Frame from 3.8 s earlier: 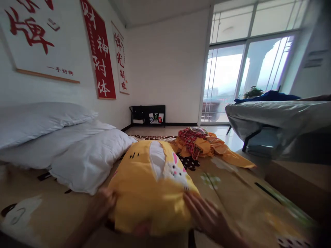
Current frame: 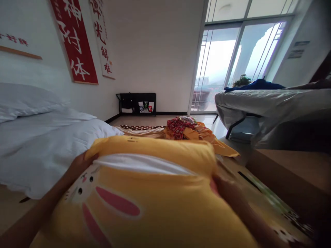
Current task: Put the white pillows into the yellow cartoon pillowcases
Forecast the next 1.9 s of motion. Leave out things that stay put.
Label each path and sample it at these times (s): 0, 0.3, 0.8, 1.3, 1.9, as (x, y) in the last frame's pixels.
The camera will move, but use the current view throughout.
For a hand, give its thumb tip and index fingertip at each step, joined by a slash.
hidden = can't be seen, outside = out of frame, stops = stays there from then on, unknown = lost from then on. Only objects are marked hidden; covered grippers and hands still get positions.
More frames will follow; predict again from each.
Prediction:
white pillow in yellow cartoon pillowcase: hidden (146, 190) (143, 185) (147, 180) (149, 172)

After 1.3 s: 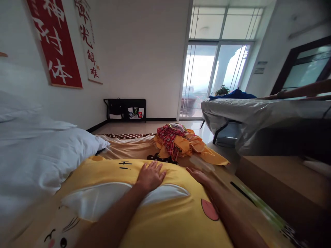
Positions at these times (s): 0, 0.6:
left hand: (165, 172)/(162, 165) (154, 164)/(161, 162)

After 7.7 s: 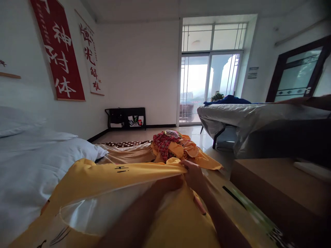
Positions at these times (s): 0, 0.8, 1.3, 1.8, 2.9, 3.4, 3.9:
white pillow in yellow cartoon pillowcase: (127, 210) (122, 209) (124, 219) (119, 217) (119, 226) (113, 227) (77, 215)
right hand: (185, 172)/(177, 167) (177, 162)/(179, 167) (183, 151)/(184, 153) (175, 137)/(176, 142) (170, 172)/(172, 158) (194, 228)/(190, 217) (166, 195)/(167, 199)

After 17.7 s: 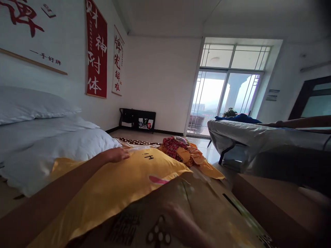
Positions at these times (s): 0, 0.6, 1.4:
white pillow in yellow cartoon pillowcase: (111, 183) (116, 187) (140, 208)
left hand: (129, 157)/(128, 156) (123, 161)/(122, 162) (124, 175)/(122, 177)

